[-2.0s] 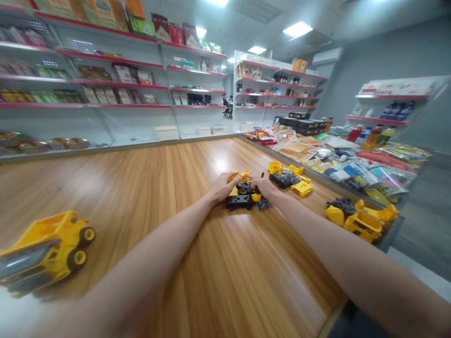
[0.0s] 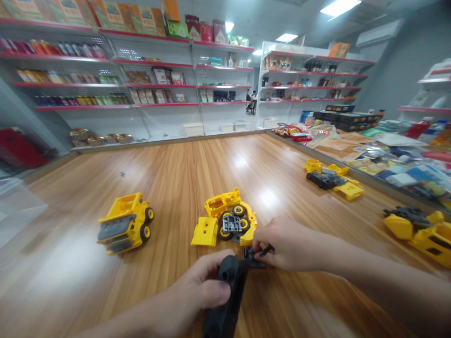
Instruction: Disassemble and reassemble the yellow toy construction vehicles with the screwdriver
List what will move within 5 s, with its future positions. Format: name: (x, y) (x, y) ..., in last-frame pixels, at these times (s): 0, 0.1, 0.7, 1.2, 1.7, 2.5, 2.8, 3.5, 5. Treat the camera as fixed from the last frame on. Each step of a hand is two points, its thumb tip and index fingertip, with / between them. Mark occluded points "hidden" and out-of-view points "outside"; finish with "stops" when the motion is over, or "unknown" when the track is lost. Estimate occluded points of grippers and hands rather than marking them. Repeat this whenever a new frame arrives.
black toy chassis: (225, 296) (223, 296) (212, 276) (214, 268) (222, 273) (218, 279) (218, 282) (218, 287) (226, 282)
small black screwdriver: (264, 251) (263, 251) (263, 231) (257, 217) (253, 218) (270, 247) (269, 248) (265, 239) (258, 249)
black and yellow toy wheel: (244, 224) (244, 224) (244, 224) (242, 225) (243, 223) (238, 249) (238, 250) stops
left hand: (232, 305)/(234, 291) (226, 289)/(234, 283) (219, 260)/(240, 244) (221, 250)/(237, 239) (231, 257)/(245, 251) (225, 243)/(249, 249) (229, 252)/(248, 241) (232, 255)/(241, 255) (229, 266)/(243, 245)
right hand: (263, 256)/(259, 258) (262, 255)/(258, 257) (255, 230)/(247, 229) (244, 223)/(248, 219) (241, 225)/(252, 224) (247, 263)/(239, 242) (247, 264)/(239, 243) (245, 278)/(254, 245) (255, 253)/(260, 257)

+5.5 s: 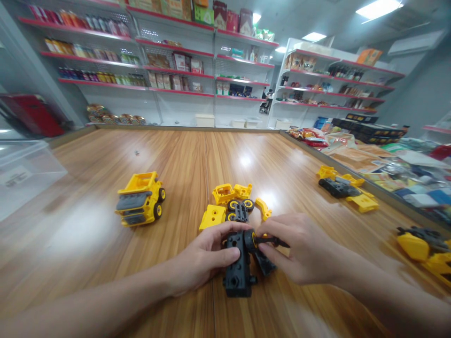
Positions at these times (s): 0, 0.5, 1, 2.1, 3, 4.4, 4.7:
black toy chassis: (237, 264) (234, 265) (233, 266) (233, 267) (227, 266) stops
small black screwdriver: (271, 240) (268, 246) (267, 245) (268, 250) (265, 254) stops
black and yellow toy wheel: (250, 240) (248, 242) (248, 244) (248, 247) (242, 250) stops
left hand: (242, 254)/(252, 230) (245, 252)/(251, 233) (246, 253)/(252, 234) (243, 257)/(251, 233) (242, 264)/(247, 240) (243, 267)/(250, 243) (242, 267)/(250, 243)
right hand: (266, 247)/(265, 246) (260, 246)/(266, 254) (259, 247)/(264, 253) (260, 252)/(269, 264) (255, 254)/(265, 267) (258, 260)/(258, 261) (257, 258)/(266, 269)

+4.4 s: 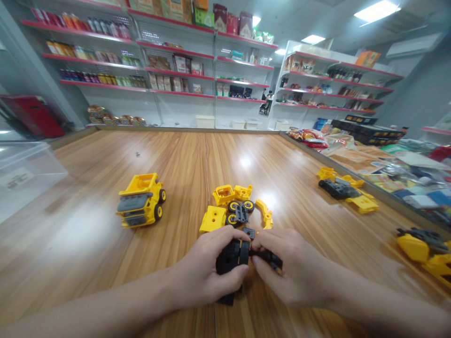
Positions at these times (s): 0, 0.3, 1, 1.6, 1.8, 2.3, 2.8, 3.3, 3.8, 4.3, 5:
black toy chassis: (228, 268) (228, 268) (228, 269) (228, 269) (230, 267) (252, 268) (245, 262) (239, 244) (234, 244) stops
small black screwdriver: (267, 255) (267, 256) (267, 259) (267, 255) (272, 243) (269, 230) (267, 220) (265, 212) (275, 212) (282, 226) (279, 230)
black and yellow toy wheel: (245, 253) (244, 253) (244, 254) (245, 253) (242, 251) (237, 242) (229, 252) (221, 262) hidden hidden hidden
black and yellow toy wheel: (249, 207) (249, 207) (249, 207) (249, 207) (249, 207) (249, 207) (257, 213) (257, 213) (257, 213) (254, 229) (255, 237)
left hand: (244, 269)/(251, 244) (243, 268)/(251, 245) (242, 269)/(250, 246) (243, 271)/(251, 245) (243, 267)/(252, 239) (243, 254)/(238, 239) (227, 251)/(252, 242) (226, 252)/(247, 237) (238, 260)/(252, 234) stops
right hand: (259, 262)/(258, 263) (258, 259)/(267, 271) (258, 265)/(269, 278) (255, 262)/(270, 277) (261, 243)/(270, 253) (268, 215)/(252, 207) (267, 214)/(254, 207) (255, 217)/(255, 211) (260, 217)/(256, 209) (262, 229)/(254, 224) (259, 243)/(253, 227)

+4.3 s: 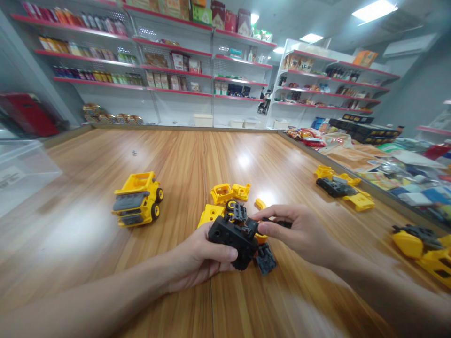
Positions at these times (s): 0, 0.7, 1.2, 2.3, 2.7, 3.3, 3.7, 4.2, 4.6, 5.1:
small black screwdriver: (279, 223) (277, 228) (280, 229) (269, 250) (265, 253) stops
black and yellow toy wheel: hidden hidden hidden (217, 268) (214, 247) stops
black and yellow toy wheel: (251, 226) (252, 235) (254, 241) (247, 252) stops
left hand: (239, 257)/(252, 231) (238, 259)/(250, 233) (237, 265)/(248, 236) (242, 252)/(236, 226) (242, 252)/(242, 227) (247, 261)/(243, 233) stops
right hand: (259, 227)/(252, 222) (256, 241)/(250, 225) (269, 235)/(263, 235) (265, 253)/(264, 257) (262, 257)/(256, 260) (260, 258)/(266, 267) (260, 257)/(264, 264) (260, 257)/(264, 265) (261, 258)/(257, 260) (261, 259)/(259, 263)

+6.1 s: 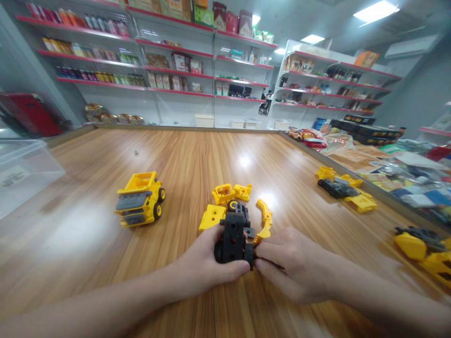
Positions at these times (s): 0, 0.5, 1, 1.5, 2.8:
black toy chassis: (234, 238) (235, 245) (235, 247) (198, 223) (223, 225)
small black screwdriver: (268, 260) (271, 263) (272, 259) (284, 224) (269, 228)
black and yellow toy wheel: (218, 252) (219, 257) (218, 259) hidden (212, 238)
black and yellow toy wheel: (249, 256) (250, 260) (251, 261) (223, 222) (237, 234)
left hand: (250, 267)/(244, 240) (250, 274)/(249, 242) (250, 277)/(249, 249) (224, 229)/(216, 216) (237, 234)/(234, 224)
right hand: (262, 264)/(270, 273) (261, 269)/(272, 282) (260, 269)/(276, 288) (270, 226)/(284, 239) (263, 229)/(257, 224)

